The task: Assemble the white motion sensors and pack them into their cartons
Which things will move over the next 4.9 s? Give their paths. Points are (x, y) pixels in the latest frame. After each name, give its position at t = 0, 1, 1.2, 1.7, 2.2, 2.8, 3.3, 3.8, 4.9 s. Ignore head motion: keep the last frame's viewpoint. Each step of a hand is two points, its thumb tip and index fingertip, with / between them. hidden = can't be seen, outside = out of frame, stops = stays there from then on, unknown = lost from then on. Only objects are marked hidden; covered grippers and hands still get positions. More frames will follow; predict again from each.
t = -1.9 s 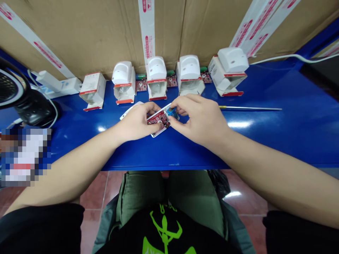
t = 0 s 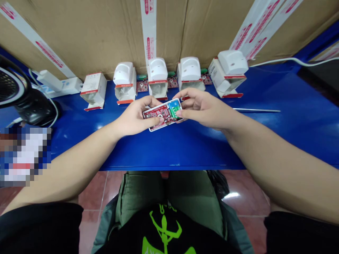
white sensor base with red circuit board: (163, 115) (171, 131) (170, 132) (166, 133) stops
white sensor front cover: hidden (139, 115) (139, 114) (130, 108) stops
tiny screw: hidden (156, 120) (156, 120) (156, 120) (156, 120) (156, 120) (156, 120) (159, 110) (169, 112)
left hand: (164, 123)/(159, 112) (145, 110)/(148, 110) (146, 115)/(150, 113) (152, 117)/(153, 121) (143, 118)/(144, 123) (144, 124)/(142, 127) (148, 130)/(135, 127) (145, 124)/(135, 122) (151, 142)/(152, 125)
right hand: (174, 117)/(173, 103) (175, 130)/(178, 123) (175, 132)/(177, 126) (170, 131)/(171, 127) (162, 120)/(159, 122) (158, 115)/(155, 119) (168, 104)/(164, 107) (161, 109)/(159, 115) (168, 114)/(171, 113)

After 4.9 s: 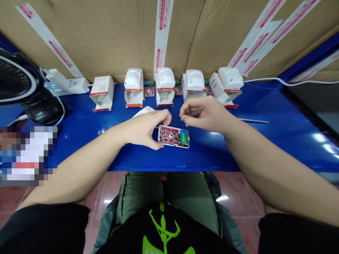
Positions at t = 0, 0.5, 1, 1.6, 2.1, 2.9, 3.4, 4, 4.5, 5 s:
white sensor base with red circuit board: (174, 137) (176, 132) (175, 130) (176, 130) (175, 129) (176, 131) (176, 131) (175, 130) stops
tiny screw: (181, 118) (173, 129) (170, 129) hidden hidden hidden hidden hidden hidden hidden
left hand: (162, 144)/(164, 128) (169, 141)/(167, 121) (172, 141)/(165, 119) (173, 141)/(166, 118) (173, 141)/(166, 119) (173, 142)/(167, 120) (173, 141)/(168, 120) stops
right hand: (179, 120)/(181, 119) (175, 131)/(174, 133) (172, 129)/(170, 133) (174, 128)/(173, 132) (174, 129)/(174, 132) (173, 131)/(173, 134) (174, 129)/(173, 133) (172, 128)/(173, 133) (171, 128)/(170, 130) (174, 128)/(172, 132)

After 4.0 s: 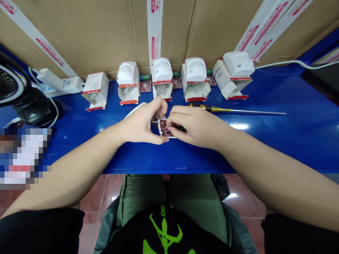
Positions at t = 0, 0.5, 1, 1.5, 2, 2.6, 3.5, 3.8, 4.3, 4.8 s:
yellow and black screwdriver: (221, 109) (221, 109) (221, 109) (221, 109) (221, 109) (221, 109) (221, 109) (221, 109) (219, 109) (281, 30)
left hand: (168, 140)/(162, 117) (168, 139)/(161, 116) (168, 139)/(162, 116) (169, 141)/(163, 118) (169, 141)/(163, 118) (169, 140)/(162, 117) (168, 141)/(162, 118) (167, 141)/(163, 118) (164, 141)/(163, 123) (166, 145)/(169, 127)
right hand: (169, 126)/(170, 131) (167, 125)/(168, 128) (170, 126)/(169, 130) (171, 129)/(172, 131) (170, 127)/(172, 132) (172, 128)/(172, 132) (171, 129)/(170, 133) (168, 127)/(169, 131) (207, 109)/(206, 110) (251, 42)/(255, 38)

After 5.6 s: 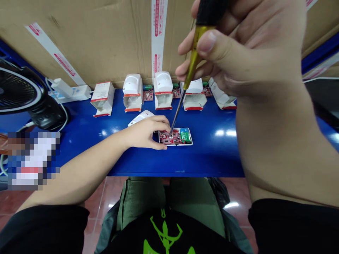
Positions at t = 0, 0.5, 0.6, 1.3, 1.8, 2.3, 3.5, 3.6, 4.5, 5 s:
yellow and black screwdriver: (195, 56) (196, 58) (195, 58) (197, 62) (202, 57) (202, 56) (198, 67) (193, 66) (189, 61) (187, 60)
right hand: (184, 43)/(208, 17) (185, 46)/(209, 18) (185, 47)/(210, 17) (191, 56)/(202, 23) (192, 47)/(215, 12) (195, 41)/(221, 13) (179, 29)/(193, 20) (178, 32)/(175, 24) (170, 43)/(174, 41) (182, 40)/(164, 45)

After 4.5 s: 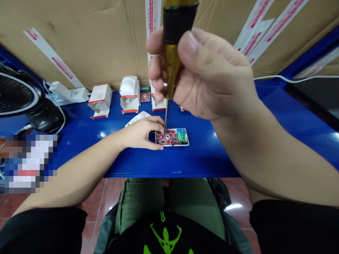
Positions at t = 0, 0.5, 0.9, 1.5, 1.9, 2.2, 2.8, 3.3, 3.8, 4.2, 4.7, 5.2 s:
white sensor front cover: (138, 118) (138, 118) (138, 118) (138, 118) (138, 118) (138, 118) (138, 118) (138, 118) (140, 121) (158, 119) (167, 127) (167, 127)
yellow and black screwdriver: (173, 64) (172, 62) (177, 64) (174, 66) (174, 65) (167, 69) (164, 65) (193, 109) (186, 115) (222, 123) stops
left hand: (163, 150)/(164, 139) (164, 150)/(164, 139) (164, 150)/(164, 139) (164, 151)/(165, 139) (163, 149)/(164, 139) (163, 149)/(164, 139) (163, 149)/(165, 139) (153, 129)/(154, 115) (143, 127)/(143, 112) (155, 130)/(159, 109) (163, 140)/(170, 121) (163, 140)/(170, 121)
right hand: (155, 46)/(157, 45) (169, 43)/(147, 49) (163, 27)/(164, 48) (164, 44)/(161, 67) unknown

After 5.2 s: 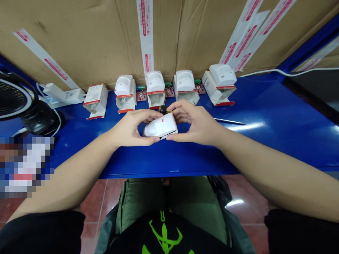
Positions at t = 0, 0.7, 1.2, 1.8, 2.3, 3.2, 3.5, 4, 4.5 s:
white sensor base with red circuit board: (164, 133) (163, 132) (165, 129) (165, 130) (162, 131) (146, 115) (146, 115) (150, 128) (155, 130)
white sensor front cover: (160, 126) (160, 129) (157, 122) (159, 125) (159, 128) (143, 112) (142, 112) (147, 126) (153, 127)
tiny screw: (155, 127) (155, 127) (155, 127) (155, 127) (155, 127) (155, 127) (158, 127) (164, 127) (171, 120)
left hand: (158, 139)/(165, 120) (159, 141)/(164, 119) (160, 138)/(163, 114) (160, 140)/(165, 116) (160, 142)/(168, 121) (143, 121)/(148, 101) (144, 120)/(149, 104) (144, 134)/(157, 118) (149, 138)/(163, 119)
right hand: (165, 142)/(168, 114) (166, 140)/(167, 117) (167, 136)/(167, 109) (166, 138)/(166, 109) (165, 143)/(164, 114) (159, 127)/(152, 126) (155, 127)/(151, 130) (166, 124)/(163, 129) (169, 124)/(172, 122)

